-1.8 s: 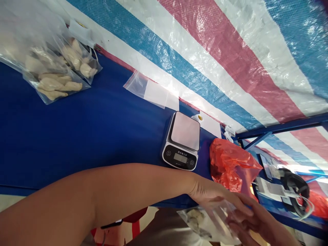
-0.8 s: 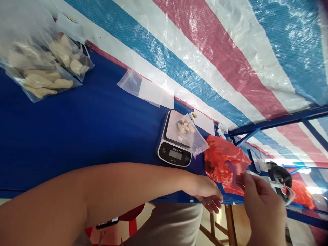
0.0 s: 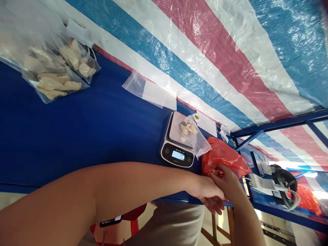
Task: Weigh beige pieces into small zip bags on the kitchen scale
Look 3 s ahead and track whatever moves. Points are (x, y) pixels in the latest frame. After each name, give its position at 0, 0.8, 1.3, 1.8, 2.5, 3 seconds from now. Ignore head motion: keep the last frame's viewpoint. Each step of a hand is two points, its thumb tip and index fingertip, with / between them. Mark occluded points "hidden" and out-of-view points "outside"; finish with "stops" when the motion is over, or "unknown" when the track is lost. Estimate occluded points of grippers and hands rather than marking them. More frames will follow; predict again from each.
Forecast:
beige piece with dark edge: hidden (230, 164) (239, 176) (213, 165) (207, 139) (189, 130)
left hand: (227, 206)/(225, 207) (229, 209)/(224, 206) (231, 211)/(225, 206) (227, 204)/(226, 206) (228, 209)/(225, 207) (227, 209)/(225, 206)
right hand: (211, 172)/(215, 173) (224, 161)/(225, 160) (245, 165)/(242, 164) (206, 156)/(209, 161) (207, 131)/(204, 134) (202, 129)/(201, 135)

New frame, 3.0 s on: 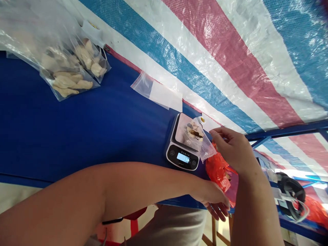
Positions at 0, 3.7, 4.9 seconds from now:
clear zip bag of small beige pieces: (198, 138) (198, 138) (134, 85)
beige piece with dark edge: (195, 133) hidden (140, 129)
right hand: (209, 132)/(207, 138) (219, 152)/(219, 159) (138, 112)/(139, 111)

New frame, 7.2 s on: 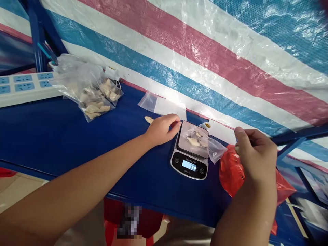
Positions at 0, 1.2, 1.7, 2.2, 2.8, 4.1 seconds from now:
clear zip bag of small beige pieces: (200, 142) (200, 142) (200, 142) (200, 142) (200, 142) (227, 139)
beige piece with dark edge: (237, 147) (205, 140) (205, 140) (205, 140) (205, 139) (246, 132)
left hand: (179, 124)/(178, 127) (181, 124)/(168, 125) (176, 122)/(163, 127) (175, 121)/(174, 122) (174, 121)/(175, 121) (239, 158)/(238, 129)
right hand: (233, 129)/(233, 137) (237, 128)/(254, 147) (235, 127)/(242, 142) (221, 127)/(222, 133) (201, 136)/(203, 136) (262, 127)/(266, 127)

